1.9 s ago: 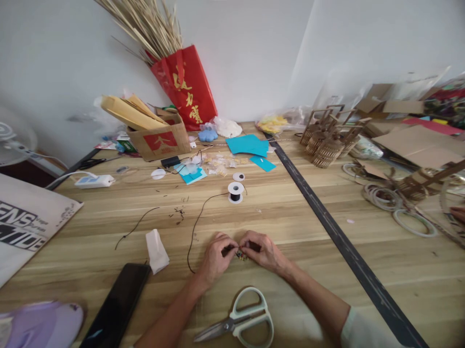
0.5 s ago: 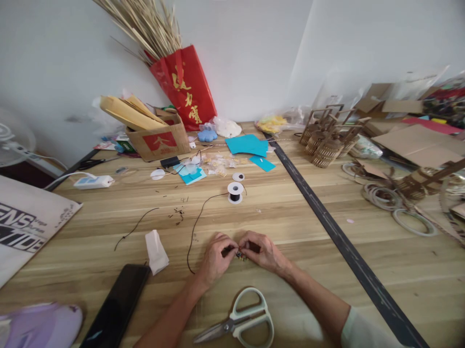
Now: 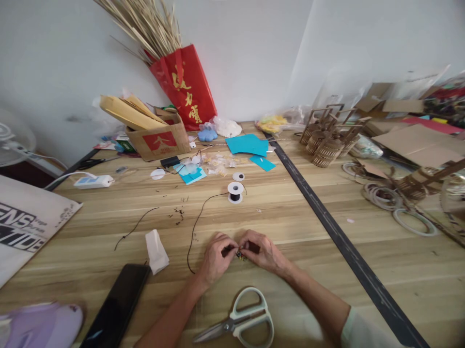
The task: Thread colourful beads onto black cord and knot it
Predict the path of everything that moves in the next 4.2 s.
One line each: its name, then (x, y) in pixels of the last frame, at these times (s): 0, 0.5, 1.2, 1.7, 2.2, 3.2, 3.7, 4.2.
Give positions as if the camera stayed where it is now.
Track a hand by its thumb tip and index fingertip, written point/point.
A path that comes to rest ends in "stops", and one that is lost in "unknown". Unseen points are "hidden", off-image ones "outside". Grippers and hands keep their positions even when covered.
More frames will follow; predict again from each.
left hand: (236, 248)/(238, 252) (236, 249)/(239, 252) (234, 250)/(237, 250) (235, 250)/(238, 253) (235, 250)/(237, 252) (240, 250)/(242, 249) (235, 247)/(236, 251) (229, 240)/(228, 242)
right hand: (240, 250)/(241, 251) (240, 250)/(241, 251) (240, 250)/(240, 251) (240, 250)/(240, 251) (240, 250)/(242, 252) (243, 247)/(243, 250) (246, 241)/(247, 244) (247, 239)/(249, 242)

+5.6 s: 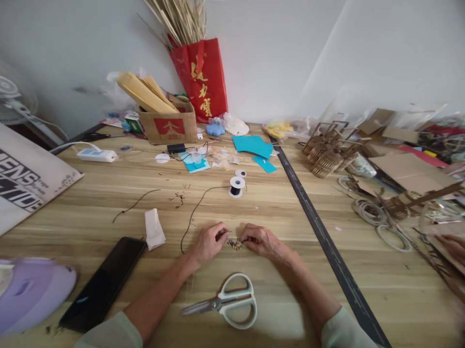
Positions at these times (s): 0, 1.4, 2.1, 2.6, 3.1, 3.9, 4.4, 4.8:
right hand: (245, 242)/(242, 246) (242, 235)/(242, 234) (241, 234)/(241, 235) stops

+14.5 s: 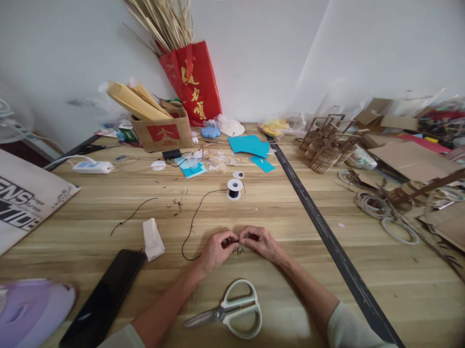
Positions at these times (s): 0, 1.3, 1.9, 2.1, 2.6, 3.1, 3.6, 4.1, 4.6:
black cord from spool: (191, 227) (192, 225) (192, 225) (192, 226) (192, 228) (192, 223) (196, 213) (192, 227) (191, 228)
left hand: (237, 245)/(239, 245) (226, 233)/(232, 231) (226, 236)/(237, 231) (235, 242)/(241, 235) (234, 241)/(236, 243) (220, 226)/(218, 228) (213, 222)/(210, 224) (223, 236)/(225, 239) (226, 238)/(228, 241)

